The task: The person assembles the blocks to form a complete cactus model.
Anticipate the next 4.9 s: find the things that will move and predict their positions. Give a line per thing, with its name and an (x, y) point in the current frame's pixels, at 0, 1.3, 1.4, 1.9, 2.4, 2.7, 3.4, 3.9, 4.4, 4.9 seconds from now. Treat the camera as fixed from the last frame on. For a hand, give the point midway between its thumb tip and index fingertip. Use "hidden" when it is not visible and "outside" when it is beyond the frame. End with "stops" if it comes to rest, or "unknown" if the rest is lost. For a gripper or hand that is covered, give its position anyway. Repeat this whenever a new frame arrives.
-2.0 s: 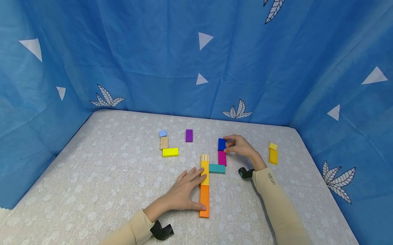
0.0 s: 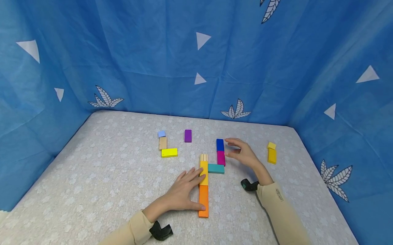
purple rectangular block: (188, 135) (188, 135) (188, 135) (188, 135) (188, 135) (188, 135) (188, 136) (189, 135) (194, 136) (202, 144)
right hand: (225, 147) (219, 160) unknown

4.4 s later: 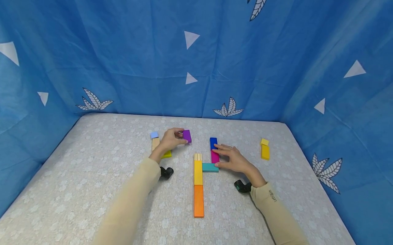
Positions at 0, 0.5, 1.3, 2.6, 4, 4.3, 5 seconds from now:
purple rectangular block: (187, 136) (196, 144) (197, 146) stops
left hand: (185, 136) (194, 143) (195, 147) (196, 147) (196, 148) (196, 148) (197, 151)

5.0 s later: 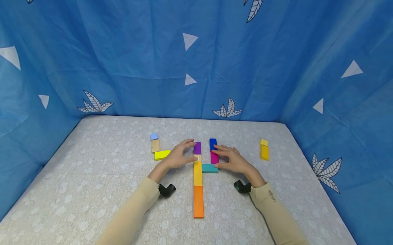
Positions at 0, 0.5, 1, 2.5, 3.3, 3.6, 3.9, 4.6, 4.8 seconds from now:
left hand: (196, 152) (199, 166) unknown

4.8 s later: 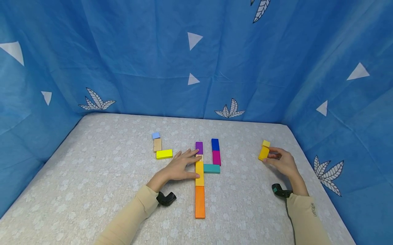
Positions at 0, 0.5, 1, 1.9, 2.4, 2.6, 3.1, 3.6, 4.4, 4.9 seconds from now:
golden yellow rectangular block: (263, 154) (257, 146) (231, 129) (202, 132) (200, 135) stops
right hand: (268, 154) (262, 146) (234, 129) (203, 132) (202, 135) stops

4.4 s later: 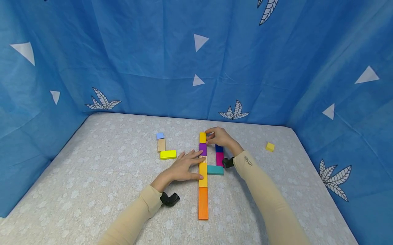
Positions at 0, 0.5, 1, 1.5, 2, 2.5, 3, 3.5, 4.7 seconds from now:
right hand: (205, 138) (206, 137) (221, 140) (247, 137) (263, 136) (275, 137) (277, 143) (276, 145) (275, 148)

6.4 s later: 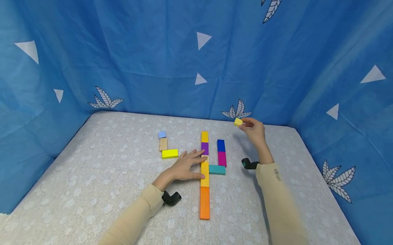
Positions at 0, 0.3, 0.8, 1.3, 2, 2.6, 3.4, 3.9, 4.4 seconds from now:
small pale yellow cube: (238, 122) (224, 118) (209, 120) (206, 125) (205, 127) stops
right hand: (241, 122) (227, 118) (211, 119) (207, 124) (207, 127) (206, 128) (206, 129) (206, 128) (209, 123)

